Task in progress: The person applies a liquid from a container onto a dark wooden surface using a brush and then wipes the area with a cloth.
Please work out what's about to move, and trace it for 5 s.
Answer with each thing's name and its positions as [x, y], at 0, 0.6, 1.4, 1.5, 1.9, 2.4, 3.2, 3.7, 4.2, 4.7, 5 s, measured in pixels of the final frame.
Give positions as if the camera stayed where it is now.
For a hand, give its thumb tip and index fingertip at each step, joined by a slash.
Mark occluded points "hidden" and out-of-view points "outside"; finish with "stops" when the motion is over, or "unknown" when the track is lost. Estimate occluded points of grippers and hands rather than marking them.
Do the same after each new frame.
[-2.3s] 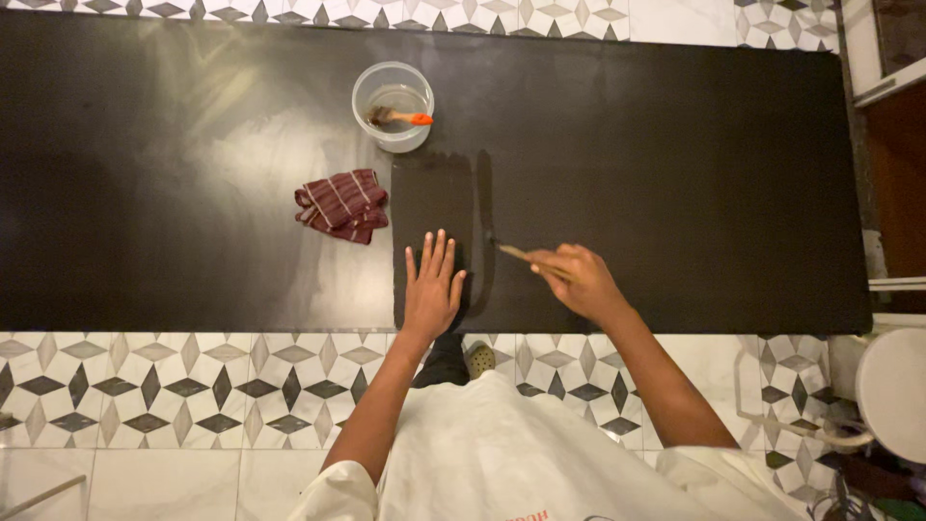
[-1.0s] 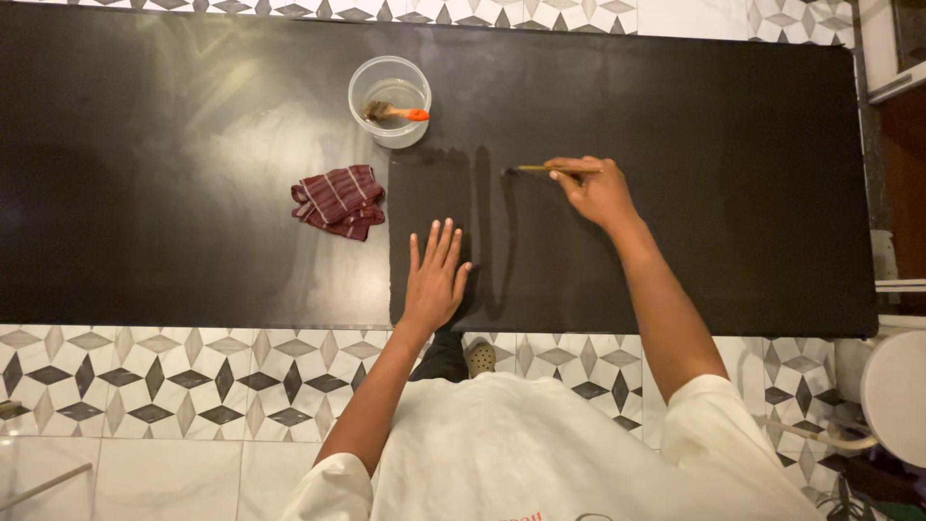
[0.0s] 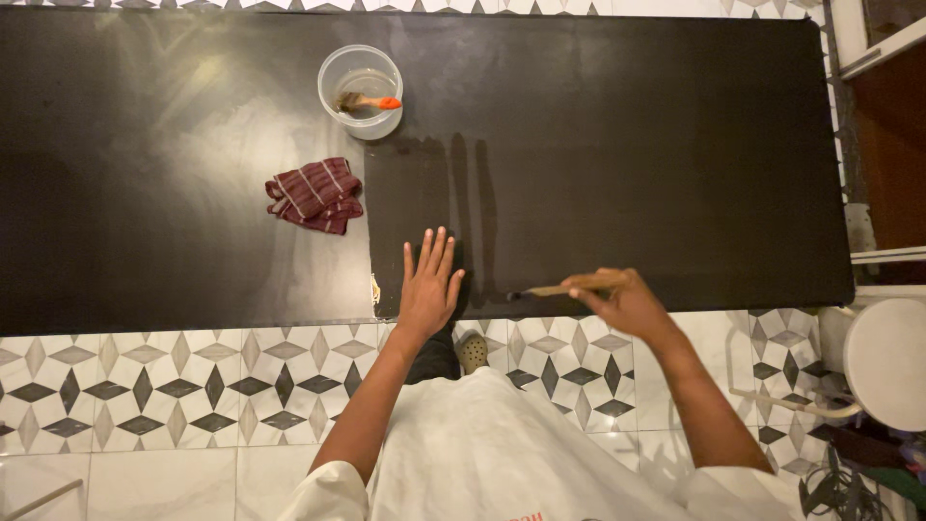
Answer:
wooden-handled paintbrush with dark bristles: [569, 287] [571, 171] [586, 162] [568, 169] [455, 124] [455, 100] [474, 167] [516, 166] [605, 171] [526, 176] [506, 181]
left hand: [460, 272]/[449, 239] [462, 271]/[451, 237] [452, 261]/[437, 227] [434, 251]/[417, 217] [399, 226]/[382, 192] [392, 216]/[383, 177] [408, 199]/[395, 161] [421, 202]/[406, 166] [427, 209]/[412, 173] stops
right hand: [572, 293]/[564, 281] [570, 175]/[565, 165] [582, 166]/[583, 152] [567, 173]/[569, 158] [457, 131]/[455, 114] [450, 99]/[449, 93] [476, 171]/[477, 163] [517, 167]/[520, 161] [602, 169]/[606, 162] [523, 185]/[524, 172] [506, 189]/[509, 179]

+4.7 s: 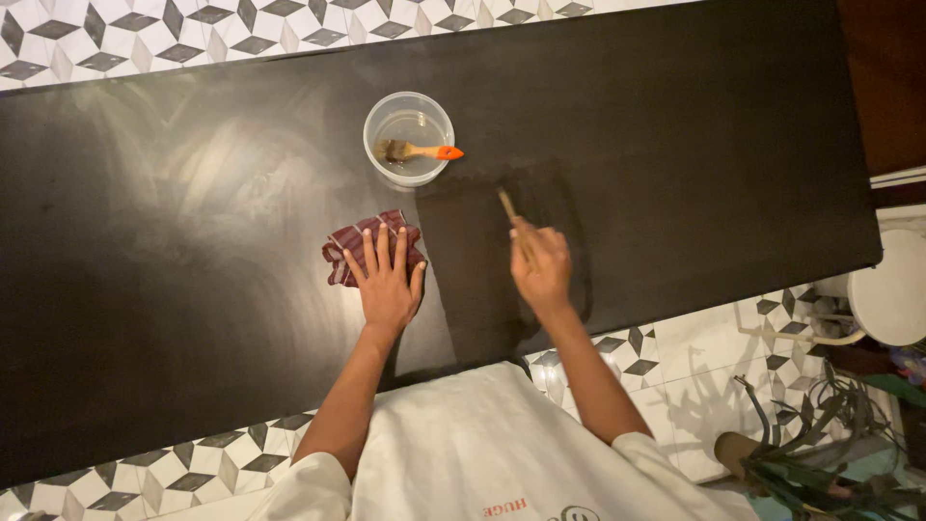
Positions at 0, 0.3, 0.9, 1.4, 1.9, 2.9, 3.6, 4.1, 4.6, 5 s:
wooden-handled paintbrush with dark bristles: [518, 226] [497, 228] [602, 206] [477, 236] [558, 216] [464, 245] [592, 226] [539, 241] [566, 237] [572, 241]
right hand: [517, 235]/[516, 222] [499, 237]/[501, 225] [598, 215]/[600, 203] [476, 245]/[474, 229] [564, 218]/[564, 210] [464, 255]/[463, 238] [595, 225]/[596, 219] [535, 250]/[535, 235] [569, 240]/[571, 232] [567, 247]/[570, 232]

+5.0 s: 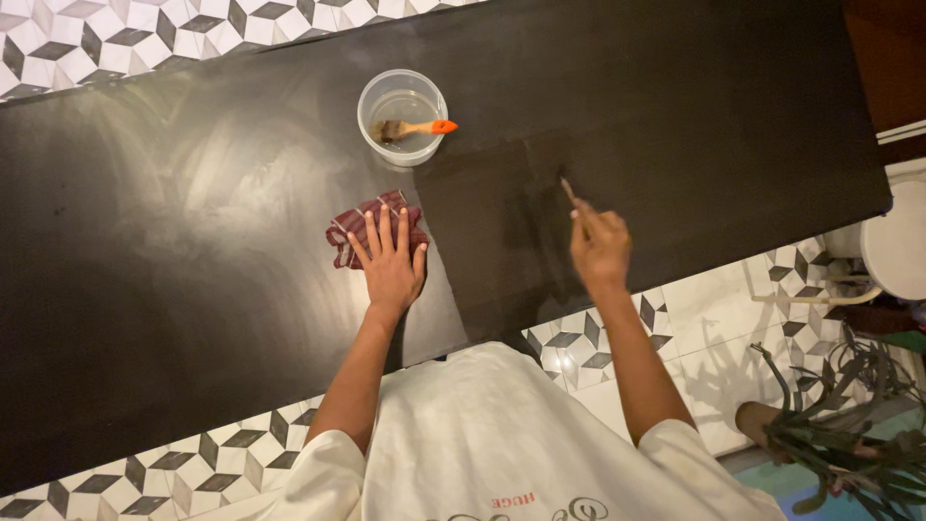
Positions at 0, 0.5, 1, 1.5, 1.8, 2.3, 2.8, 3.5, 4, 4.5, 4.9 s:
wooden-handled paintbrush with dark bristles: [580, 210] [465, 253] [578, 227] [541, 237] [504, 249] [604, 217] [501, 274] [605, 244] [502, 267] [597, 242] [530, 281]
left hand: [424, 245]/[401, 209] [412, 250]/[390, 213] [418, 251]/[394, 214] [411, 252]/[380, 216] [417, 278]/[389, 247] [423, 281]/[394, 250] [423, 281]/[394, 249] [417, 279]/[388, 246] [416, 278]/[387, 246] [416, 279]/[387, 248] [412, 284]/[383, 253]
right hand: [575, 216]/[577, 201] [464, 259]/[466, 244] [579, 229]/[580, 223] [540, 247]/[538, 234] [505, 254]/[505, 242] [601, 220]/[601, 209] [503, 282]/[500, 267] [597, 241]/[599, 232] [501, 273]/[500, 258] [600, 241]/[599, 235] [529, 289]/[528, 275]

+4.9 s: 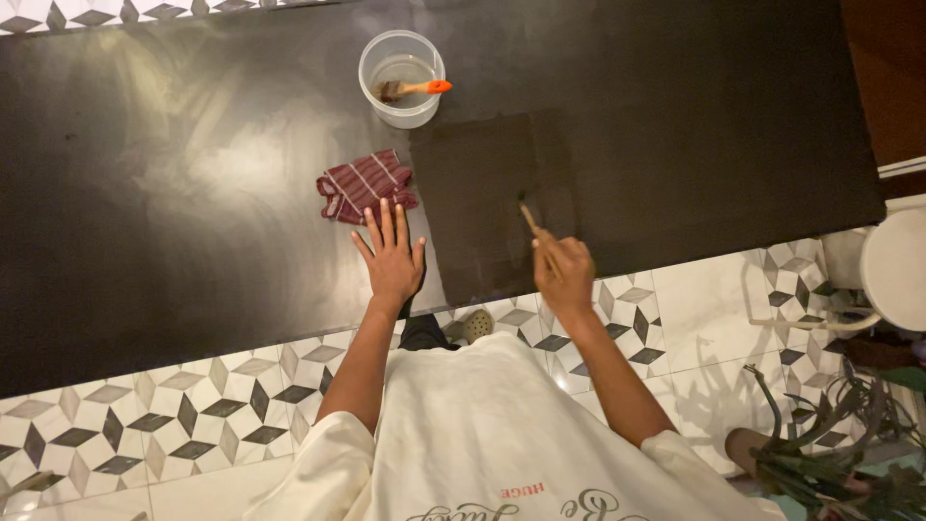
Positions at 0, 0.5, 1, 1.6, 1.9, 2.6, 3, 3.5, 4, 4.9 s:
wooden-handled paintbrush with dark bristles: [540, 237] [500, 247] [598, 227] [551, 236] [616, 224] [527, 260] [600, 245] [492, 294] [556, 272] [548, 325]
left hand: [422, 239]/[397, 206] [421, 242]/[398, 207] [423, 243]/[400, 207] [423, 240]/[401, 205] [425, 240]/[403, 206] [429, 242]/[407, 209] [426, 258]/[409, 225] [420, 265]/[402, 232] [417, 270]/[399, 234] [408, 276]/[391, 240]
right hand: [538, 245]/[538, 231] [501, 248]/[500, 240] [596, 232]/[596, 223] [553, 235]/[552, 229] [610, 224]/[612, 214] [531, 270]/[530, 257] [598, 253]/[598, 240] [498, 305]/[498, 291] [555, 283]/[557, 269] [545, 331]/[549, 317]

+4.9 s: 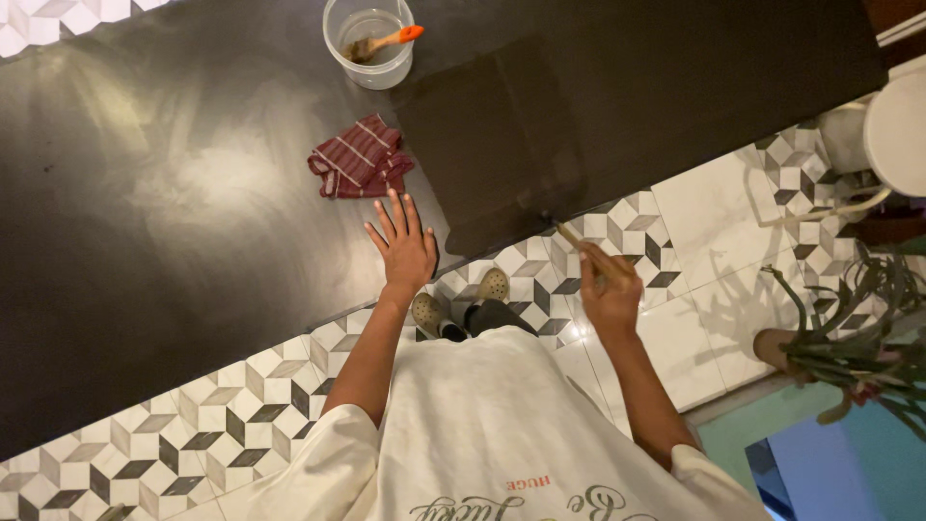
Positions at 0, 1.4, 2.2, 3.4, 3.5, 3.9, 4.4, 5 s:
wooden-handled paintbrush with dark bristles: [586, 250] [533, 258] [571, 237] [593, 228] [605, 218] [596, 119] [616, 183] [605, 128]
left hand: [429, 231]/[405, 197] [427, 225]/[403, 191] [434, 227]/[405, 194] [449, 226]/[422, 197] [449, 225]/[422, 196] [448, 224]/[422, 198] [489, 209]/[467, 180] [531, 197]/[518, 162]
right hand: [584, 257]/[586, 242] [542, 267]/[544, 254] [584, 248]/[579, 233] [598, 234]/[587, 225] [609, 224]/[598, 212] [600, 128]/[593, 114] [624, 189]/[611, 177] [610, 137]/[597, 125]

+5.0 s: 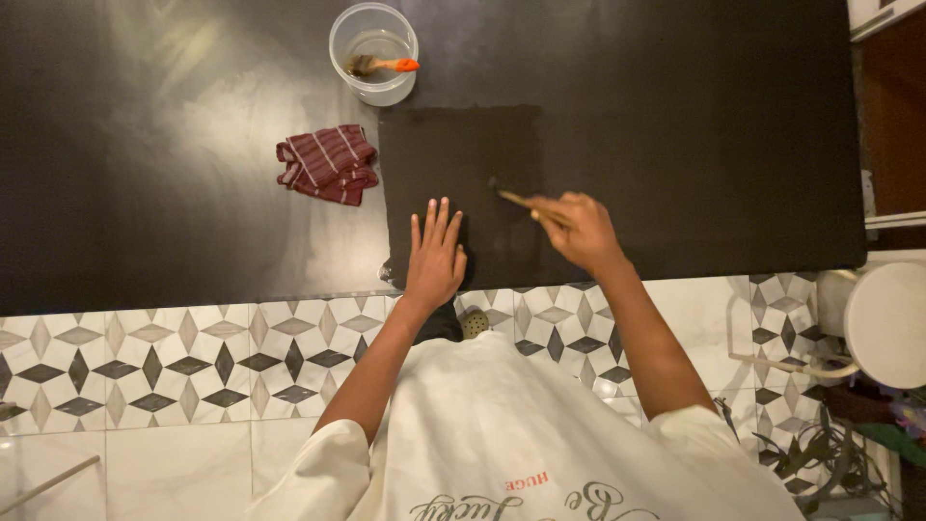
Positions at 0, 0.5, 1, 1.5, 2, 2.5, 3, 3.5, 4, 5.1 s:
wooden-handled paintbrush with dark bristles: [535, 207] [547, 244] [518, 172] [525, 252] [508, 134] [510, 263] [534, 199] [510, 221] [530, 227] [508, 276]
left hand: [459, 249]/[455, 213] [456, 254]/[452, 216] [447, 249]/[444, 210] [440, 226]/[441, 187] [437, 224]/[437, 183] [445, 254]/[441, 216] [454, 273]/[447, 236] [453, 273]/[445, 236] [446, 268]/[440, 231] [435, 254]/[430, 216]
right hand: [537, 217]/[529, 202] [551, 253]/[544, 239] [521, 181]/[515, 167] [526, 258]/[522, 247] [507, 141]/[503, 127] [513, 270]/[503, 256] [534, 208]/[530, 196] [518, 232]/[508, 222] [532, 234]/[527, 222] [508, 284]/[502, 271]

